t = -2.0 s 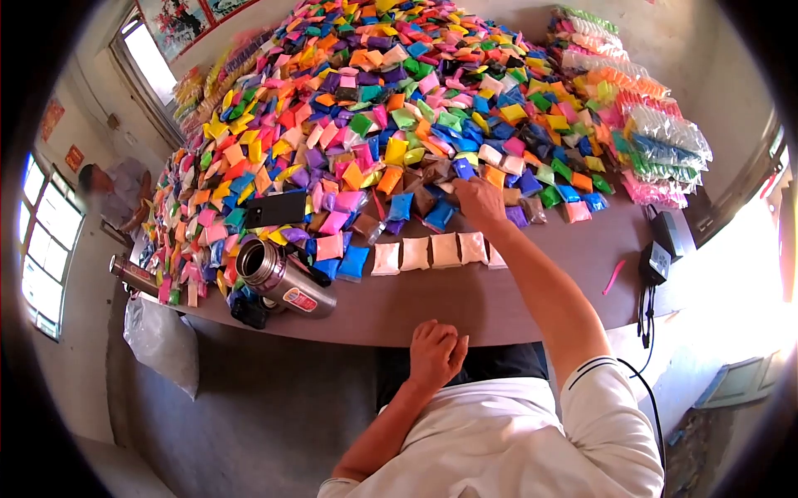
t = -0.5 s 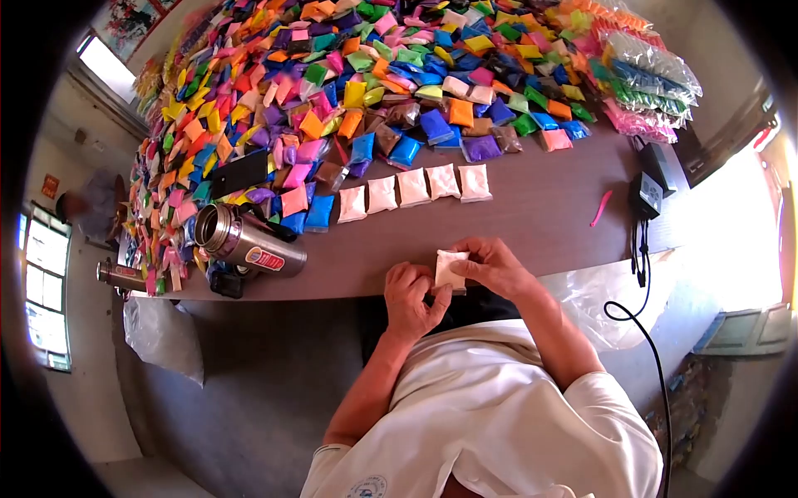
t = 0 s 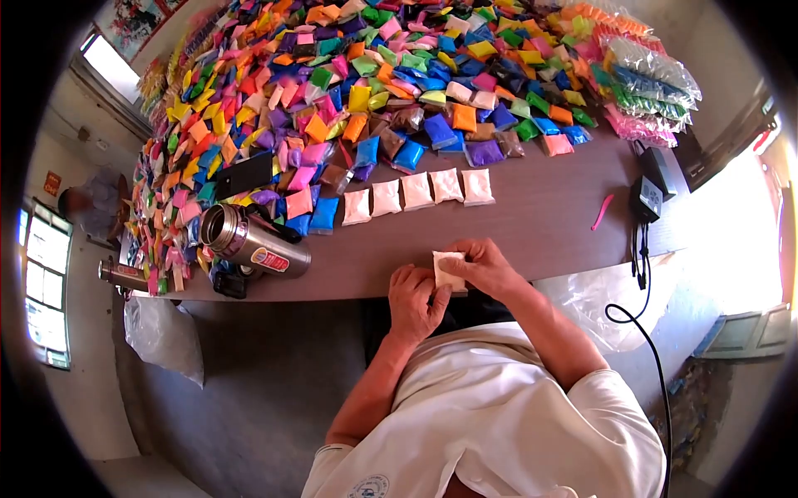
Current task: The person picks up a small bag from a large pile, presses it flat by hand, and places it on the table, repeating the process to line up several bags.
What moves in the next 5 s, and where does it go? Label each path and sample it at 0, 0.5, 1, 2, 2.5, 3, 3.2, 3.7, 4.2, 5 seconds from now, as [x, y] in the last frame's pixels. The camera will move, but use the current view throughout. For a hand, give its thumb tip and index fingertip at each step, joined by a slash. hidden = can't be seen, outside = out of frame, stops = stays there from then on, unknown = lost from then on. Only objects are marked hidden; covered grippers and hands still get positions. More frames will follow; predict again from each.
small pale peach bag: [449, 270] [444, 264] [443, 264] [429, 257] [429, 263] [436, 276] [441, 282] [446, 263] [436, 269] [442, 265]
left hand: [452, 285]/[438, 282] [448, 280]/[436, 279] [446, 280]/[434, 281] [438, 277]/[431, 283] [441, 278]/[434, 278] [446, 283]/[439, 278] stops
right hand: [442, 262]/[438, 262] [442, 268]/[445, 268] [440, 272]/[440, 272] [441, 265]/[440, 272] [441, 267]/[439, 266] [444, 279]/[431, 274] [442, 283]/[435, 272] [448, 262]/[442, 261] [441, 266]/[438, 266] [452, 257]/[449, 258]

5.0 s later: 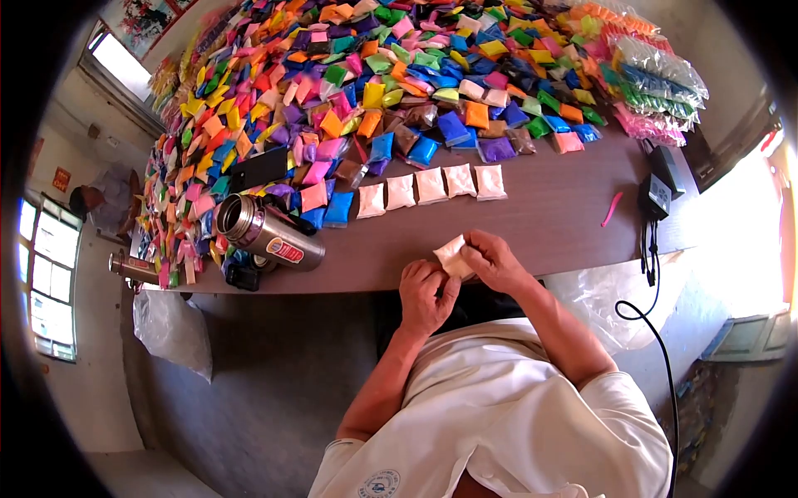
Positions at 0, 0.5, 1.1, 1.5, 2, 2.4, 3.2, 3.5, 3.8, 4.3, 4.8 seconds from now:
right hand: [465, 250]/[462, 251] [456, 260]/[448, 256] [450, 266]/[447, 264] [447, 268]/[445, 252] [441, 274]/[456, 251] [465, 250]/[459, 244] [457, 255]/[447, 254] [452, 259]/[442, 255] [456, 257]/[445, 253] [454, 262]/[453, 258] [446, 263]/[451, 260]

